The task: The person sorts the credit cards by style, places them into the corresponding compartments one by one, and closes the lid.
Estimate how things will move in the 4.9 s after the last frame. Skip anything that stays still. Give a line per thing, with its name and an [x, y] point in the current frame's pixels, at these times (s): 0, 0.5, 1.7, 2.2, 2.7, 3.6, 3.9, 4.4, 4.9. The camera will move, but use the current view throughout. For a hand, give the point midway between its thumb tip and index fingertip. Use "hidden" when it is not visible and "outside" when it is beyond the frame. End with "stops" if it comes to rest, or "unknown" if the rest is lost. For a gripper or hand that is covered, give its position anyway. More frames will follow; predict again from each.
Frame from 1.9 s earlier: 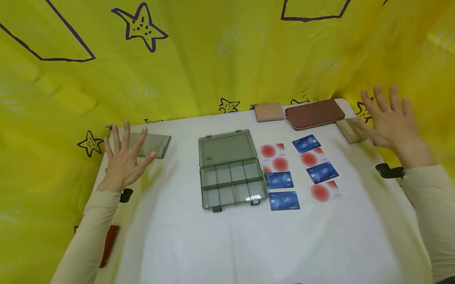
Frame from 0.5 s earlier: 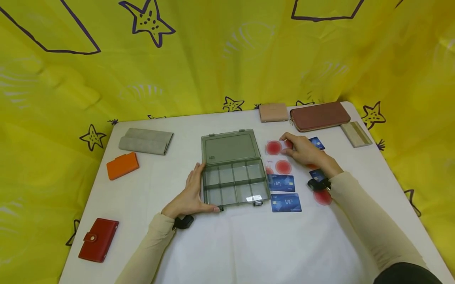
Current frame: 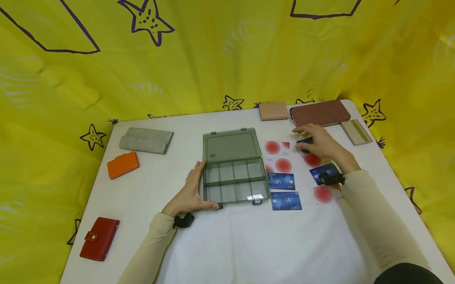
blue VIP card: [306, 144] [311, 145] [248, 163] [225, 193] [221, 195] stops
blue VIP card: [282, 181] [282, 181] [282, 181] [282, 181] [282, 181] [281, 182] [283, 182] [286, 166] [248, 167]
right hand: [298, 140] [315, 144] [254, 163] [232, 196] [225, 194] [291, 183] [291, 183] [296, 164] [261, 169]

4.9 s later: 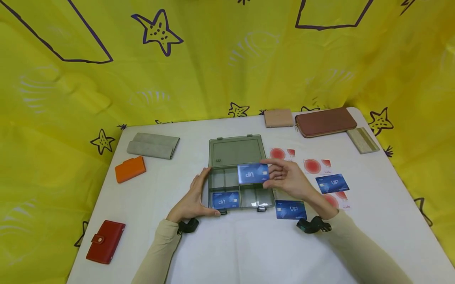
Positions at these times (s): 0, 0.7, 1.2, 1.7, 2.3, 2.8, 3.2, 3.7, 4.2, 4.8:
blue VIP card: [253, 174] [223, 196] [224, 201] [224, 201] [224, 201] [224, 201] hidden hidden hidden hidden
blue VIP card: [291, 210] [291, 210] [291, 210] [291, 210] [286, 180] [232, 195] [224, 201] stops
right hand: [265, 175] [232, 199] [279, 194] [299, 212] [294, 180] [240, 198] [243, 198] [328, 173] [340, 181] [345, 176]

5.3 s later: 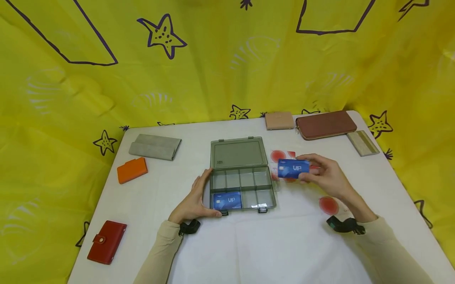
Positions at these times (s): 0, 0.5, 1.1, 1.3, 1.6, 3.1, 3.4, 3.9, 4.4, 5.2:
blue VIP card: [294, 168] [237, 198] [238, 197] [227, 199] stops
white card with red circle: [283, 155] [283, 155] [283, 155] [283, 155] [283, 155] [286, 153] [269, 178] [254, 197] stops
right hand: [301, 169] [251, 193] [244, 197] [235, 197] [245, 189] [297, 151] [283, 176] [267, 202] [284, 183] [326, 170]

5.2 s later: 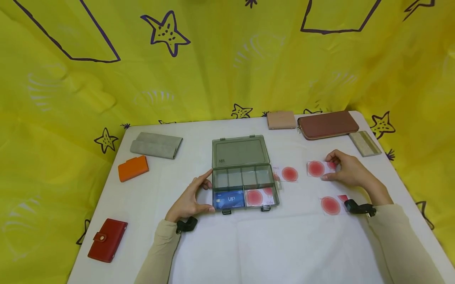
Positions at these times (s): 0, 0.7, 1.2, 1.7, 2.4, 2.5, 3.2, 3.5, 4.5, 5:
white card with red circle: [321, 168] [297, 167] [263, 194] [258, 198] [258, 198] [258, 198] [258, 198] hidden hidden hidden
white card with red circle: [286, 174] [286, 174] [286, 174] [286, 174] [290, 172] [293, 169] [269, 188] [259, 197] stops
white card with red circle: [335, 205] [335, 205] [335, 205] [335, 205] [335, 205] [335, 205] [335, 205] [335, 205] [337, 203] [326, 183]
right hand: [328, 170] [307, 169] [273, 198] [291, 176] [303, 169] [305, 168] [283, 189] [271, 197] [343, 204] [335, 183]

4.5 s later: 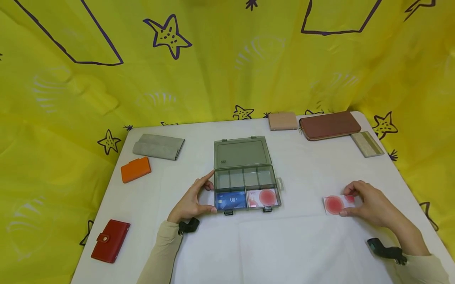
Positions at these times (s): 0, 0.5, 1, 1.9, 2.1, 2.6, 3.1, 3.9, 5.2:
translucent green compartment box with lid: [245, 175] [245, 175] [245, 176] [245, 175] [245, 174] [247, 187] stops
white card with red circle: [339, 204] [328, 184] [276, 190] [261, 197] stops
left hand: [219, 191] [219, 191] [219, 191] [219, 190] [219, 190] [215, 186] [223, 190] [226, 199] [232, 201]
right hand: [345, 205] [337, 184] [287, 194] [279, 168] [276, 169] [275, 171] [271, 177] [270, 195] [266, 195]

